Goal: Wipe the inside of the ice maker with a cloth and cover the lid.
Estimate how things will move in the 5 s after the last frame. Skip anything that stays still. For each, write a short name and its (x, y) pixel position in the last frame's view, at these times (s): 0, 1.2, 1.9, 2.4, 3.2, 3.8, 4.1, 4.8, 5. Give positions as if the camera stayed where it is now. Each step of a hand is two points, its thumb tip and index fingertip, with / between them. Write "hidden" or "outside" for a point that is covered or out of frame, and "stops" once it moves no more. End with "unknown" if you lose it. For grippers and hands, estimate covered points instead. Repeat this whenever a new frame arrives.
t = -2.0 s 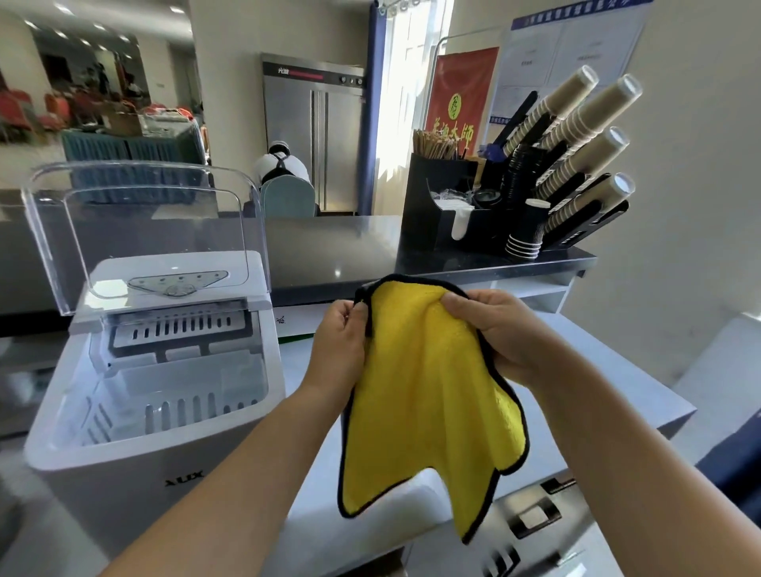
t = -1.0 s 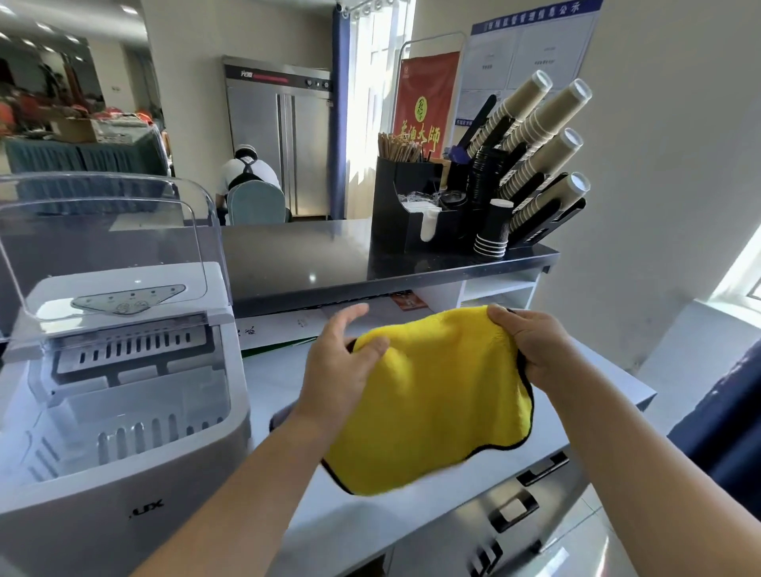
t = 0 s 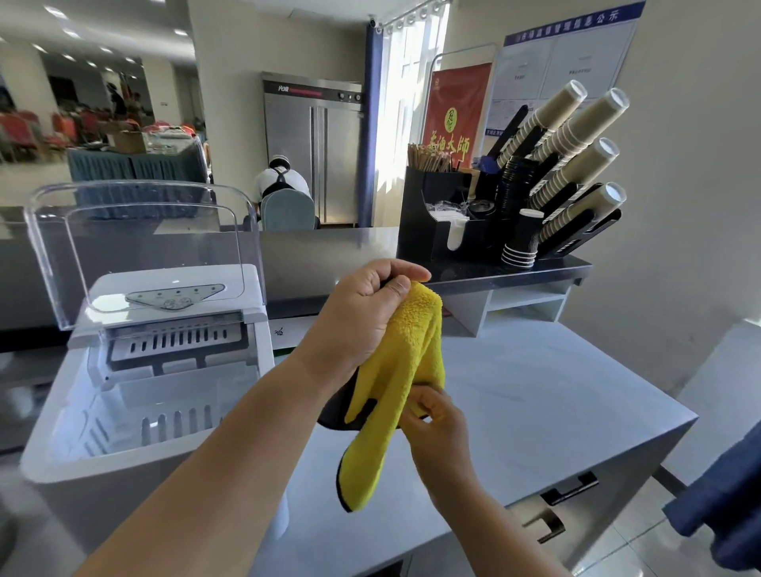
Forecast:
yellow and gray cloth: (392, 375) (244, 378) (134, 339) (131, 286) (73, 263) (121, 296) (116, 302) (141, 314) (154, 314)
clear plastic ice maker lid: (152, 250) (152, 250) (152, 250) (149, 235) (156, 247) (167, 246) (169, 244) (164, 250) (154, 246)
left hand: (404, 278)/(429, 277) (196, 331)/(196, 351) (16, 244)/outside (3, 182)/(81, 194) outside/(94, 200) (38, 198)/(91, 197) (43, 199)/(93, 196) (41, 202)/(92, 198) (31, 194)/(91, 196)
right hand: (395, 407)/(392, 404) (349, 304)/(351, 301) (126, 303)/(178, 236) (111, 260)/(166, 197) outside/(50, 206) (66, 260)/(90, 226) (40, 280)/(71, 208) (105, 285)/(85, 228) (148, 254)/(143, 202)

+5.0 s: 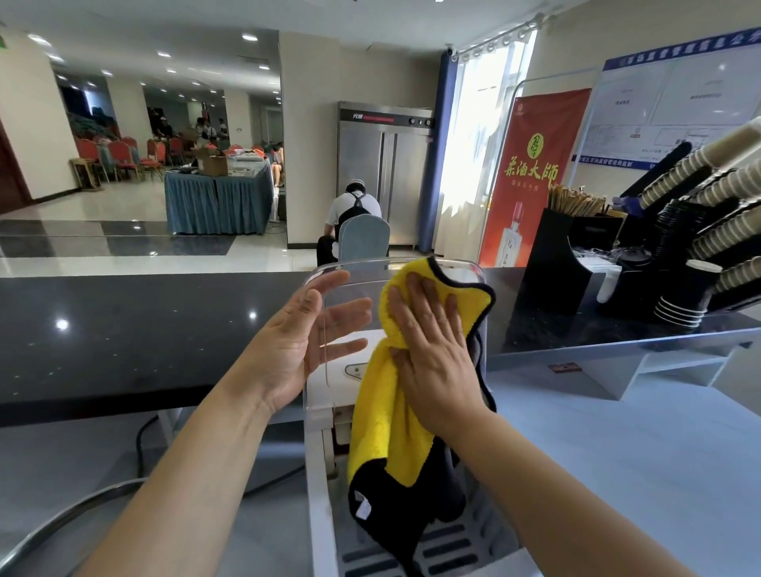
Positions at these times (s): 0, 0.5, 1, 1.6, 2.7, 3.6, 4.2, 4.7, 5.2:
yellow and gray cloth: (410, 410) (407, 437) (390, 479) (437, 483) (411, 513) (386, 523) (406, 521) (423, 522) (392, 527)
left hand: (325, 287)/(351, 277) (319, 289)/(347, 278) (322, 289)/(348, 279) (324, 304)/(352, 303) (318, 328)/(353, 337) stops
right hand: (394, 338)/(397, 284) (412, 375)/(435, 324) (371, 468)/(324, 403) (441, 472)/(409, 424) (416, 479)/(383, 425) (386, 507)/(375, 520) (422, 501)/(403, 515) (457, 488)/(438, 469) (418, 500)/(384, 497)

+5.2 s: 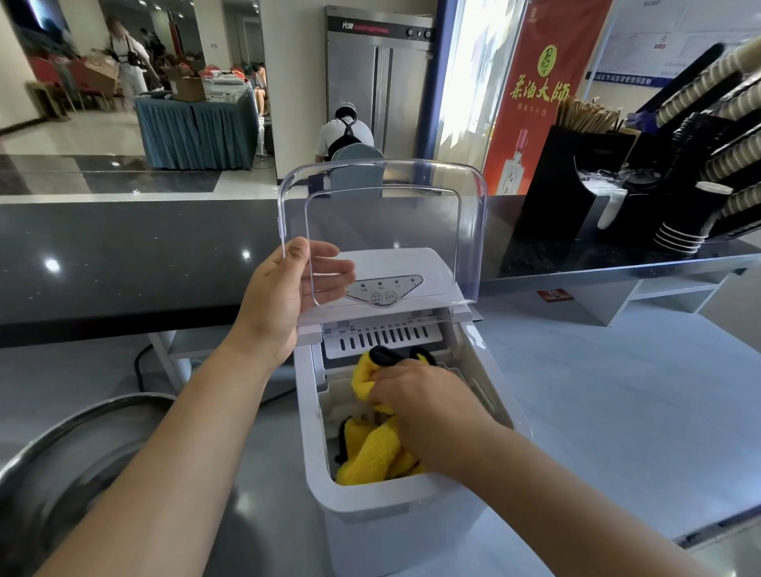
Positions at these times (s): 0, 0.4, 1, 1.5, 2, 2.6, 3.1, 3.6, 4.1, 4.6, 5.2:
yellow and gray cloth: (380, 428) (356, 429) (344, 416) (365, 480) (444, 441) (467, 409) (451, 388) (457, 410) (563, 302) (399, 369) (412, 424)
left hand: (299, 237)/(336, 253) (300, 238)/(336, 255) (298, 241)/(334, 260) (301, 243)/(335, 262) (302, 243)/(337, 263) (301, 242)/(338, 262) (302, 242)/(338, 263) (303, 241)/(337, 263) (309, 281)/(322, 274) stops
right hand: (406, 405)/(373, 403) (378, 417)/(323, 403) (353, 403)/(288, 370) (398, 459)/(352, 483) (522, 436)/(480, 467) (519, 446)/(479, 425) (478, 399)/(460, 374) (494, 420)/(464, 398) (570, 233)/(566, 184) (379, 382)/(377, 355) (362, 460)/(358, 457)

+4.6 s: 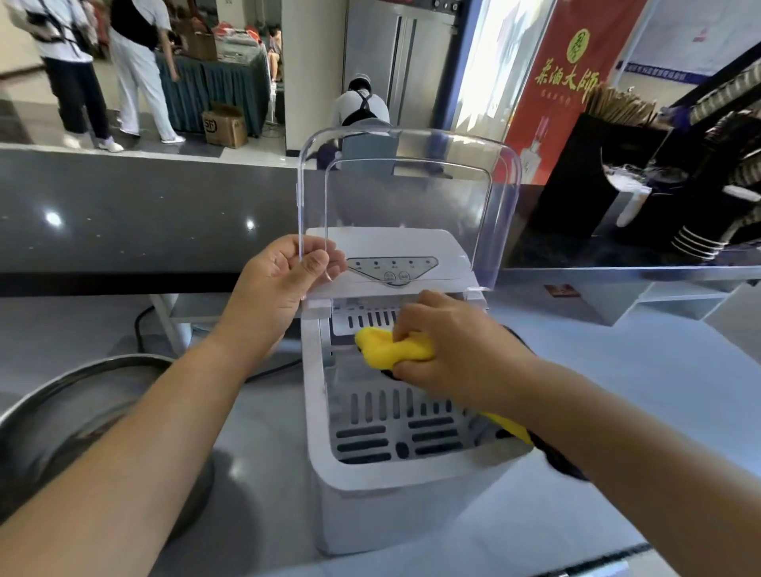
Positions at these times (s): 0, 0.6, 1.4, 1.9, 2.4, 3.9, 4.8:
yellow and gray cloth: (410, 352) (418, 408) (454, 379) (456, 382) (456, 371) (428, 386) (448, 383)
left hand: (325, 255)/(335, 249) (328, 253)/(337, 251) (329, 269)/(325, 249) (360, 396)/(332, 428) (356, 391)/(331, 425) (353, 395)/(325, 429) (372, 405)/(369, 408)
right hand: (389, 363)/(389, 335) (365, 440)/(360, 436) (379, 452)/(391, 482) (370, 451)/(341, 463) (467, 422)/(458, 453) (409, 360)/(380, 330) (480, 352)/(474, 316)

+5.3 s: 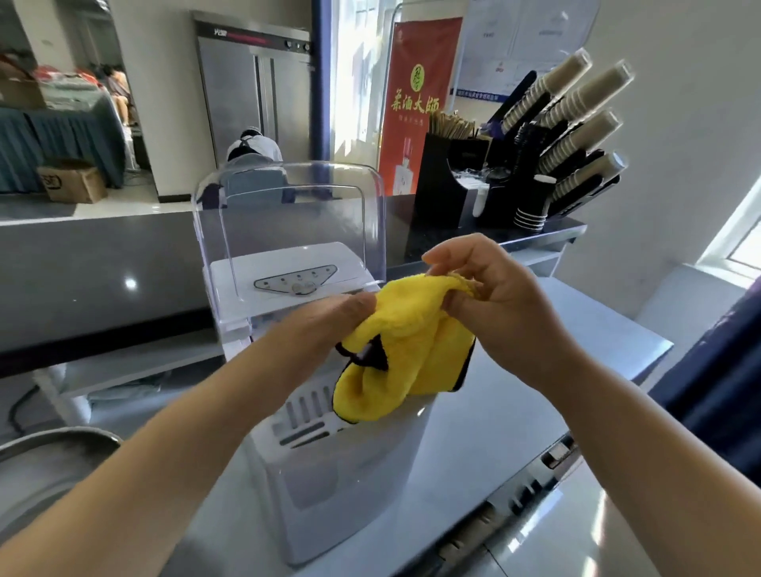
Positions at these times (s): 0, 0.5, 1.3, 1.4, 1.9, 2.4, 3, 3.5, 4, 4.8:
yellow and gray cloth: (407, 343) (585, 344) (641, 371) (641, 366) (607, 390) (613, 410) (600, 426) (550, 408) (552, 369) (522, 416)
left hand: (380, 296)/(389, 324) (561, 270)/(588, 249) (569, 401)/(556, 387) (550, 411)/(538, 410) (563, 332)/(556, 327) (577, 335)/(590, 337) (578, 353)/(589, 342) (548, 347)/(551, 337) (531, 330)/(515, 326) (515, 431)/(509, 418)
right hand: (433, 295)/(423, 259) (625, 308)/(585, 235) (667, 277)/(676, 281) (671, 266)/(682, 271) (624, 313)/(641, 318) (592, 335)/(599, 339) (601, 348)/(592, 329) (585, 370)/(580, 358) (577, 306)/(581, 302) (568, 399)/(564, 395)

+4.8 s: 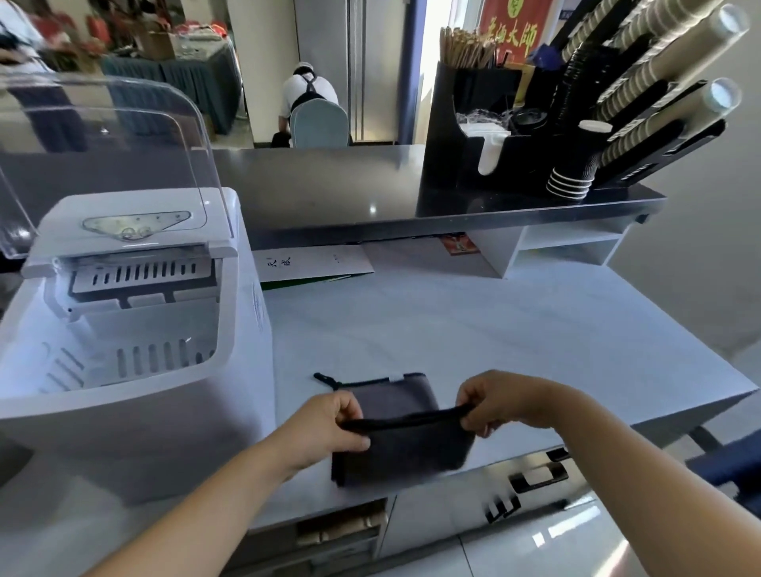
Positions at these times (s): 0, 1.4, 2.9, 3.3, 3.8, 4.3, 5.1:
yellow and gray cloth: (396, 431) (378, 414) (265, 438) stops
clear plastic ice maker lid: (105, 164) (105, 164) (105, 164) (89, 167) (98, 276) (80, 328) outside
left hand: (367, 446)/(357, 429) (342, 384)/(328, 361) outside outside outside outside outside
right hand: (469, 427)/(463, 421) (410, 379)/(411, 366) (190, 191)/(217, 159) (182, 171)/(178, 169) (215, 247)/(189, 249) (208, 274)/(214, 271) (21, 278)/outside

